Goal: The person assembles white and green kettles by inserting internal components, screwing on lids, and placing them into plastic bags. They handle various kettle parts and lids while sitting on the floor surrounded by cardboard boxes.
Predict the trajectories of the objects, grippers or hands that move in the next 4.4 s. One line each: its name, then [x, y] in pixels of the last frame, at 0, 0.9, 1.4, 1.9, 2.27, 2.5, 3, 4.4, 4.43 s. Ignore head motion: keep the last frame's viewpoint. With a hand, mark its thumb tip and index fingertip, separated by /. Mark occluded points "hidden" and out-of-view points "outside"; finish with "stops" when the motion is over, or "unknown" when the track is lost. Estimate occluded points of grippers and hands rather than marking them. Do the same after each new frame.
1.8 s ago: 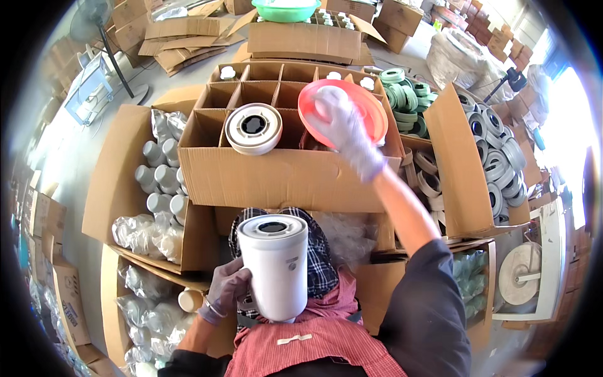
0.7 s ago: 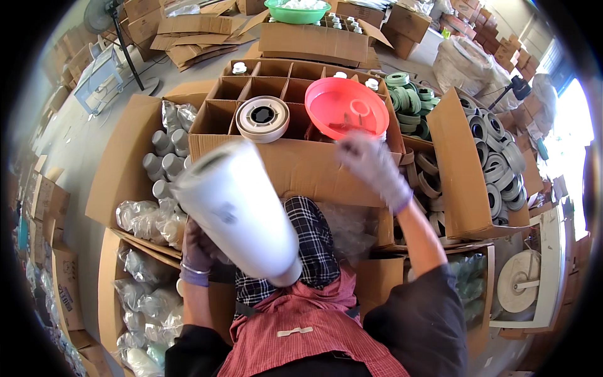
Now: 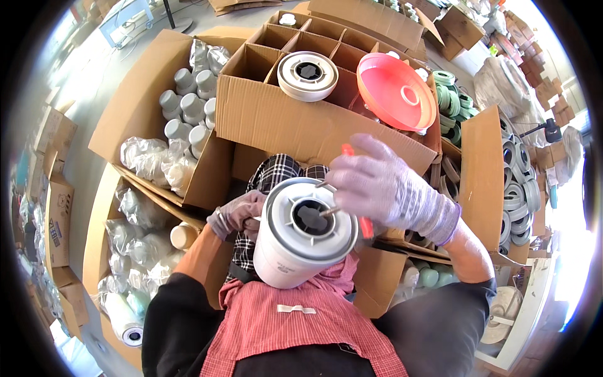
light grey kettle body: [301, 234] [303, 268] [311, 232] [293, 217] [280, 227] [282, 211] [296, 182] [302, 234] [302, 234]
grey cup lid: hidden hidden hidden [274, 148] [299, 170] [299, 160] [304, 145] [307, 184] [307, 184]
red-handled pronged tool: [356, 192] [342, 248] [343, 176] [409, 98] [399, 98] [391, 98] stops
clear plastic bag: [219, 58] [219, 58] [219, 58] [219, 58] [219, 58] [219, 58] [238, 51] outside outside
left hand: [270, 204]/[265, 217] [311, 227]/[323, 222] [295, 262]/[285, 223] [312, 239]/[306, 238] [224, 127]/[229, 114] [217, 82]/[218, 80] [255, 75]/[253, 75] [192, 18]/[217, 14] [193, 12]/[221, 8]
right hand: [353, 206]/[349, 200] [354, 267]/[343, 261] [337, 190]/[351, 186] [401, 91]/[411, 85] [384, 104]/[385, 93] [306, 167]/[299, 152] [298, 157]/[290, 135] [296, 113]/[294, 86] [276, 98]/[283, 65]

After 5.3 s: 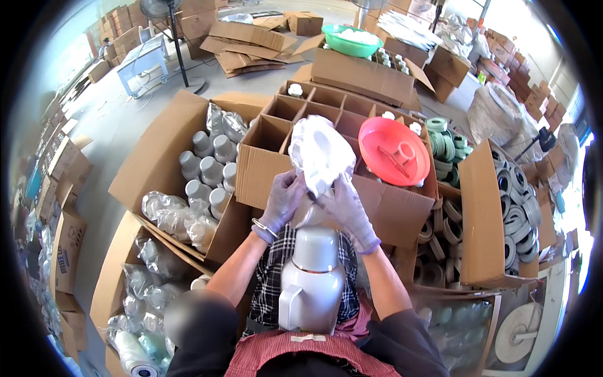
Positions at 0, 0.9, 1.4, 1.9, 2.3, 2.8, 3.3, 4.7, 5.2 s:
light grey kettle body: [312, 294] [312, 294] [308, 297] [216, 304] [167, 278] [165, 300] stops
grey cup lid: [316, 248] [316, 248] [315, 240] [160, 296] [145, 280] [160, 296] stops
clear plastic bag: [320, 158] [289, 221] [299, 281] [200, 308] [159, 278] [164, 300] stops
cream kettle body: hidden hidden hidden hidden [214, 293] [214, 293] [178, 286] [318, 272] [318, 272]
beige cup lid: [200, 285] [200, 285] [200, 285] [200, 285] [200, 285] [200, 285] [146, 294] [396, 139] [396, 139]
flap of divided cardboard box: hidden hidden hidden hidden hidden hidden [237, 172] [251, 136] [262, 122]
left hand: [304, 174]/[310, 177] [244, 229]/[262, 221] [265, 313]/[267, 315] [198, 325]/[201, 318] [174, 296]/[174, 295] [200, 294]/[187, 287] [165, 310]/[143, 273] [259, 138]/[256, 131] [268, 139]/[261, 130]
right hand: [313, 192]/[329, 169] [346, 219]/[351, 215] [342, 342]/[337, 336] [279, 317]/[269, 307] [245, 293]/[234, 282] [264, 284]/[261, 276] [254, 278]/[251, 260] [337, 106]/[346, 100] [294, 95]/[294, 86]

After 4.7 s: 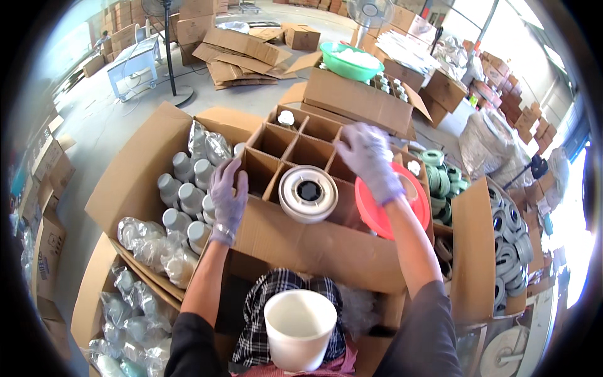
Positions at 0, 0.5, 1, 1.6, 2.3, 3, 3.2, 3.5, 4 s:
cream kettle body: [300, 330] [300, 330] [300, 330] [300, 330] [274, 338] [258, 330] [269, 332] [290, 341] [294, 327]
silver glass liner: [285, 122] [293, 123] [293, 146] [328, 226] [316, 272] [302, 320] [312, 323] [330, 333] [301, 309]
flap of divided cardboard box: [237, 174] [251, 154] [238, 144] stops
left hand: [246, 178]/[243, 168] [257, 174]/[250, 162] [253, 190]/[234, 157] [317, 269]/[307, 198] [226, 325]/[225, 309] [274, 355]/[254, 315] [289, 358]/[266, 314] [328, 357]/[327, 306] [304, 310]/[287, 298]
right hand: [339, 145]/[349, 138] [289, 121]/[289, 110] [372, 153]/[366, 143] [339, 254]/[336, 251] [323, 365]/[319, 333] [283, 351]/[305, 298] [291, 348]/[316, 298] [309, 360]/[331, 313] [332, 323]/[335, 317]

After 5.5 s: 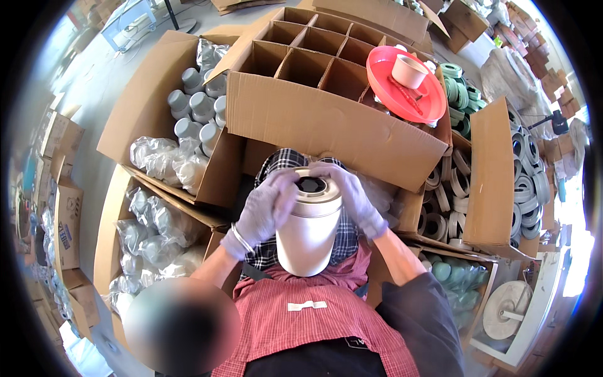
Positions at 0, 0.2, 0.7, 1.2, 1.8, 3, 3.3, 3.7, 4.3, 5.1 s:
cream kettle body: [307, 229] [311, 234] [315, 243] [340, 240] [347, 201] [331, 187] [340, 230] [284, 186] [266, 77] [283, 88]
beige cup lid: [409, 72] [409, 72] [409, 72] [409, 72] [409, 72] [409, 72] [409, 72] [407, 67] [369, 140] [339, 165]
round beige kettle base: [311, 188] [334, 200] [359, 226] [378, 227] [389, 181] [348, 157] [364, 215] [284, 118] [222, 26] [247, 28]
left hand: [297, 193]/[294, 171] [305, 177]/[303, 154] [303, 214]/[307, 214] [304, 223]/[309, 224] [307, 182]/[314, 180] [287, 188]/[292, 174] [294, 206]/[301, 203] [268, 204]/[269, 191] [260, 119]/[278, 105] [285, 143]/[295, 127]
right hand: [324, 194]/[317, 173] [327, 243]/[314, 214] [388, 251]/[383, 258] [397, 240]/[394, 225] [381, 262]/[363, 184] [369, 295]/[319, 222] [349, 258]/[333, 229] [371, 98]/[381, 66] [370, 161]/[391, 120] [346, 177]/[344, 157]

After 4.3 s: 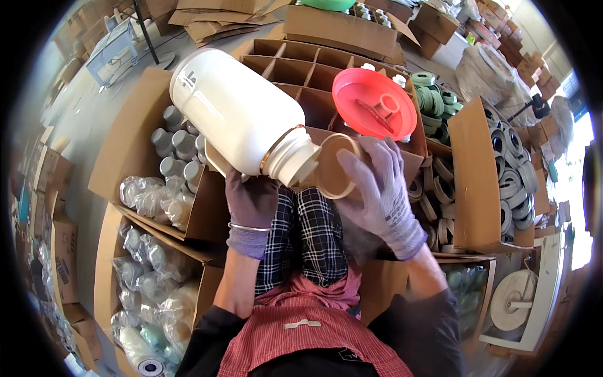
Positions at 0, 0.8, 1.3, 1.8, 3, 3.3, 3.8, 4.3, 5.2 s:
red-handled pronged tool: [373, 115] [373, 115] [376, 111] [302, 225] [398, 139] [381, 119] stops
cream kettle body: [240, 113] [258, 123] [257, 240] [255, 247] [260, 228] [308, 256] [307, 239] stops
beige cup lid: [339, 167] [316, 194] [218, 279] hidden [196, 180] [299, 195] [304, 187] stops
round beige kettle base: [191, 72] [215, 71] [281, 214] [279, 238] [287, 270] hidden hidden hidden hidden
clear plastic bag: hidden hidden hidden hidden hidden [186, 95] [186, 95] [203, 97] [238, 93]
flap of divided cardboard box: [212, 85] [212, 85] [212, 85] [212, 85] [212, 85] [212, 85] [227, 88] [224, 89] [211, 82]
left hand: [235, 159]/[250, 144] [261, 179]/[269, 162] [218, 222]/[229, 227] [248, 215]/[257, 222] [237, 202]/[241, 196] [289, 238]/[305, 227] [213, 121]/[224, 120] [220, 98]/[221, 100] [172, 85]/[206, 76]
right hand: [340, 189]/[353, 149] [319, 206]/[318, 186] [366, 110]/[373, 109] [304, 230]/[291, 232] [384, 148]/[391, 142] [382, 109]/[390, 104] [223, 132]/[212, 107] [215, 134]/[219, 120] [312, 38]/[293, 34]

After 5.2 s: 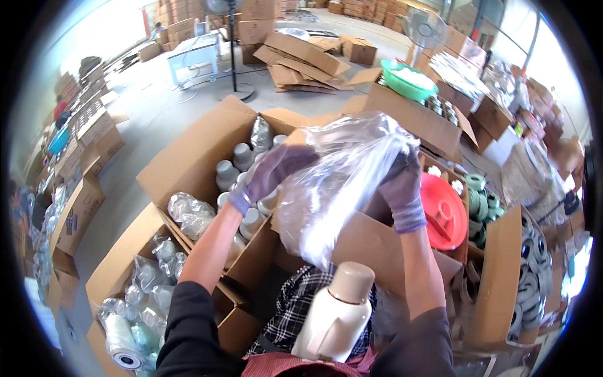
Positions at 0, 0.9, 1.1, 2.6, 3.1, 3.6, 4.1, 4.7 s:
cream kettle body: [332, 325] [332, 325] [332, 325] [200, 186] stops
beige cup lid: [351, 283] [351, 283] [351, 283] [191, 181] hidden hidden hidden hidden
clear plastic bag: [339, 179] [371, 254] [358, 280] [198, 184] stops
grey cup lid: [228, 203] [228, 203] [228, 203] [228, 203] [235, 205] [225, 182] [440, 204] [429, 212]
grey kettle body: [232, 211] [232, 211] [232, 211] [232, 211] [232, 211] [233, 211] [233, 211] [224, 200]
left hand: [281, 144]/[309, 146] [306, 242]/[309, 231] [297, 288]/[306, 279] [200, 205]/[199, 201] [233, 208]/[229, 191] [232, 207]/[220, 169] [231, 205]/[222, 201] [225, 207]/[208, 188]
right hand: [410, 145]/[396, 137] [376, 254]/[383, 240] [374, 282]/[384, 269] [294, 285]/[291, 271] [298, 284]/[295, 274] [289, 280]/[295, 255] [437, 216]/[440, 209] [360, 254]/[369, 231]

